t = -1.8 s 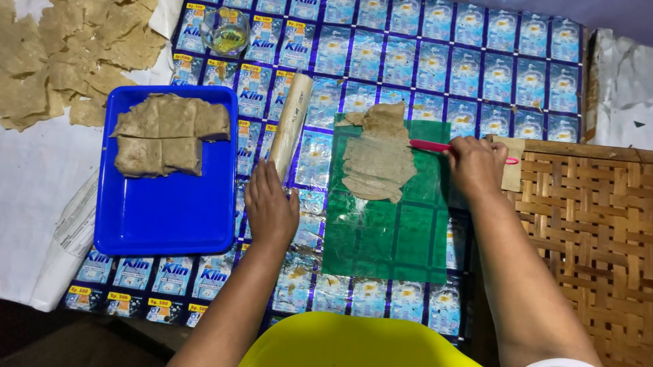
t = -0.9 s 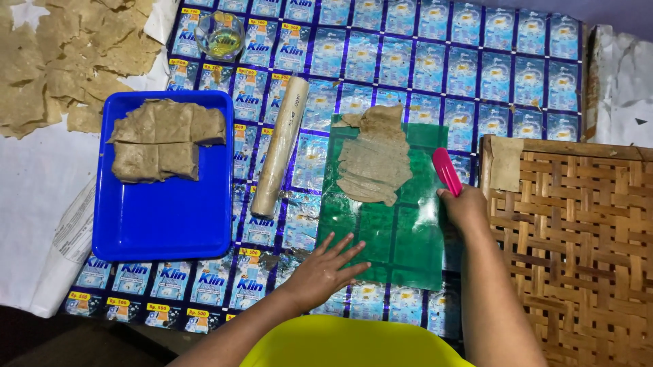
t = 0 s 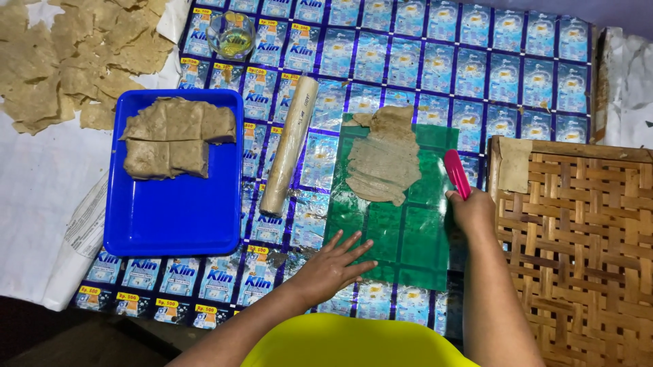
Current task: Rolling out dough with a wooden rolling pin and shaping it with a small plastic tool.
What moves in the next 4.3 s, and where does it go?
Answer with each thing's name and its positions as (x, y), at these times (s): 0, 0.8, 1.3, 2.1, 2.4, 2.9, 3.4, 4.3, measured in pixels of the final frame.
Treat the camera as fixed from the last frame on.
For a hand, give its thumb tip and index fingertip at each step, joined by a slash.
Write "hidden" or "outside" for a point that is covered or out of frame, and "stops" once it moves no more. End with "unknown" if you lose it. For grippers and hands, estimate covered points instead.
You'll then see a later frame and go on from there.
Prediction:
pink plastic spatula: (464, 191) (467, 191) (462, 157) (457, 146) (445, 145) (415, 142) (435, 158) (447, 203)
right hand: (451, 195)/(458, 196) (448, 191)/(459, 199) (454, 163)/(456, 155) (446, 149)/(449, 146) (433, 145)/(435, 145) (407, 144)/(409, 142) (426, 159)/(431, 157) (443, 207)/(444, 207)

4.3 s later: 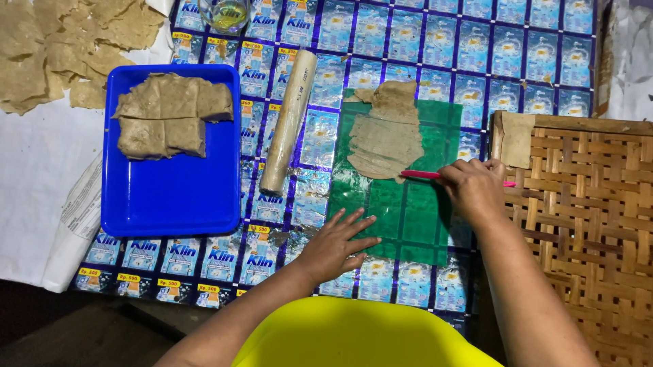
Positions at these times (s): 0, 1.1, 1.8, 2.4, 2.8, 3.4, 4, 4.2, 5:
pink plastic spatula: (449, 178) (407, 177) (415, 207) (411, 203) (412, 190) (415, 159) (397, 204) (381, 212) (375, 208)
left hand: (365, 255)/(377, 243) (364, 255)/(377, 243) (365, 260)/(380, 248) (365, 262)/(379, 249) (365, 259)/(379, 247) (366, 258)/(380, 246) (366, 260)/(378, 247) (363, 253)/(366, 241) (361, 253)/(360, 243)
right hand: (444, 182)/(446, 182) (401, 179)/(401, 179) (412, 207)/(416, 220) (408, 203)/(411, 214) (409, 190)/(413, 201) (412, 160)/(417, 171) (398, 198)/(407, 198) (379, 206)/(388, 206) (375, 200)/(384, 196)

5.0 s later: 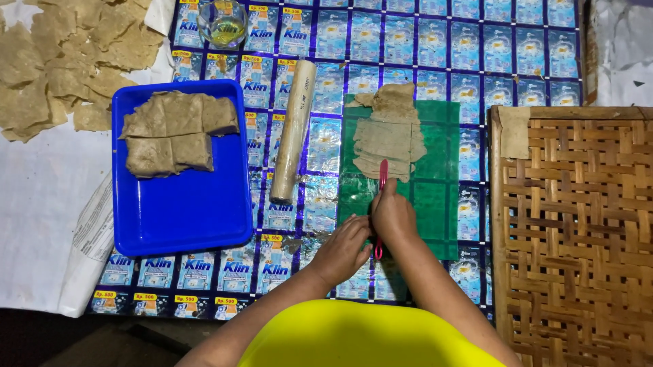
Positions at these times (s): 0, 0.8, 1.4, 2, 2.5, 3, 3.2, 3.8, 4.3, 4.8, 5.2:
pink plastic spatula: (381, 202) (383, 172) (403, 150) (440, 181) (444, 126) (417, 208) (397, 216) (396, 207) (418, 160) (430, 130) (417, 114)
ragged dough sheet: (390, 133) (390, 133) (390, 133) (390, 133) (390, 133) (390, 133) (390, 133) (390, 133) (390, 133) (390, 133) (384, 100)
right hand: (380, 194)/(388, 190) (383, 163)/(390, 161) (401, 142)/(408, 143) (438, 184)/(429, 168) (450, 129)/(445, 122) (420, 207)/(417, 216) (405, 220)/(407, 222) (400, 213)/(403, 213) (423, 165)/(427, 164) (434, 130)/(436, 131) (421, 115)/(424, 115)

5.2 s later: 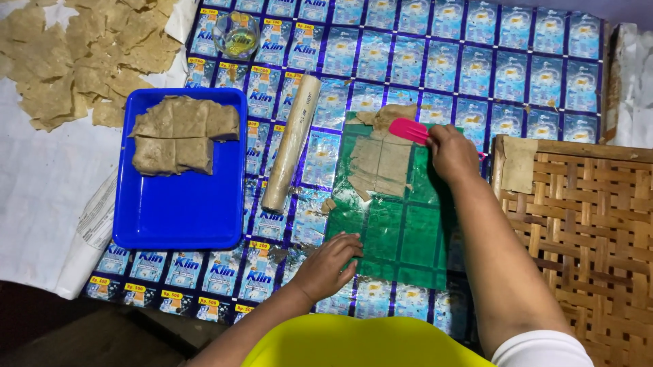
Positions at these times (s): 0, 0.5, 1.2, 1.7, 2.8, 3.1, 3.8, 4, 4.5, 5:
pink plastic spatula: (428, 139) (439, 148) (430, 216) (432, 198) (430, 212) (443, 226) stops
rectangular dough piece: (394, 168) (394, 168) (397, 167) (402, 163) (388, 159) (426, 189) (535, 194) (558, 181) (579, 174) (578, 175)
left hand: (355, 261)/(359, 256) (356, 262)/(360, 258) (381, 231)/(378, 210) (405, 195)/(400, 162) (380, 148)/(382, 148) (416, 171)/(424, 178) (524, 170)/(511, 170) (550, 158)/(543, 158) (583, 155)/(586, 152) (586, 157)/(586, 155)
right hand: (429, 142)/(432, 141) (441, 151)/(442, 143) (428, 228)/(418, 209) (425, 199)/(420, 188) (449, 184)/(440, 173) (465, 185)/(455, 174) (574, 204)/(585, 198) (597, 192)/(614, 188) (592, 191)/(624, 186) (579, 199)/(612, 190)

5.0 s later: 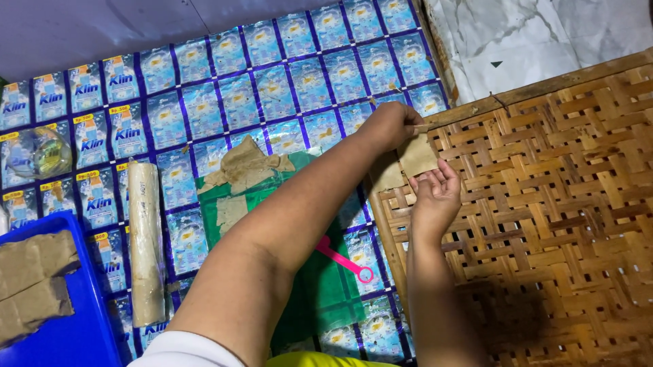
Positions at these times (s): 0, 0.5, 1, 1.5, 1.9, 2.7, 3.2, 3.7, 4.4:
pink plastic spatula: (330, 252) (330, 252) (330, 252) (330, 252) (320, 242) (272, 262) (280, 210) (274, 136) (279, 200)
ragged dough sheet: (246, 167) (246, 167) (246, 167) (246, 167) (246, 167) (246, 167) (246, 167) (238, 164) (215, 205)
rectangular dough piece: (417, 154) (419, 150) (416, 150) (414, 152) (398, 156) stops
left hand: (418, 133)/(419, 130) (411, 124)/(414, 116) (406, 121)/(410, 114) (404, 130)/(409, 110) (321, 268)/(333, 253) (254, 313)/(254, 298) (233, 284)/(234, 271) (218, 171)/(214, 159) (230, 212)/(234, 199)
right hand: (422, 181)/(444, 161) (429, 183)/(448, 166) (423, 176)/(441, 164) (424, 188)/(436, 175) (342, 256)/(339, 238) (279, 275)/(274, 271) (279, 213)/(283, 207) (279, 135)/(276, 131) (292, 217)/(280, 201)

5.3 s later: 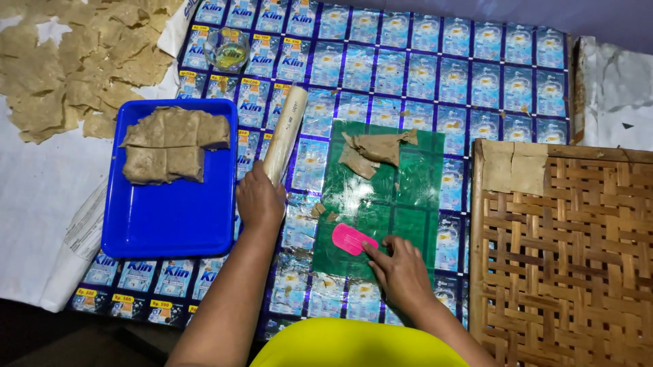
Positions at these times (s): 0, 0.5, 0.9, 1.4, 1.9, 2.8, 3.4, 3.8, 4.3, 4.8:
wooden rolling pin: (280, 149) (376, 149) (382, 154) (382, 158) (379, 170) (381, 163) (377, 165) (380, 151) (376, 166) (371, 184)
left hand: (277, 186)/(258, 163) (345, 172)/(356, 140) (363, 137)/(352, 137) (357, 139)/(350, 139) (358, 153)/(356, 134) (361, 139)/(359, 117) (354, 140)/(353, 121) (354, 107)/(347, 86) (352, 142)/(350, 122) (343, 188)/(339, 161)
right hand: (372, 263)/(367, 246) (406, 141)/(423, 131) (413, 138)/(421, 150) (414, 140)/(420, 149) (406, 169)/(423, 147) (407, 150)/(422, 127) (402, 151)/(422, 132) (406, 116)/(424, 93) (401, 147)/(415, 124) (397, 195)/(418, 167)

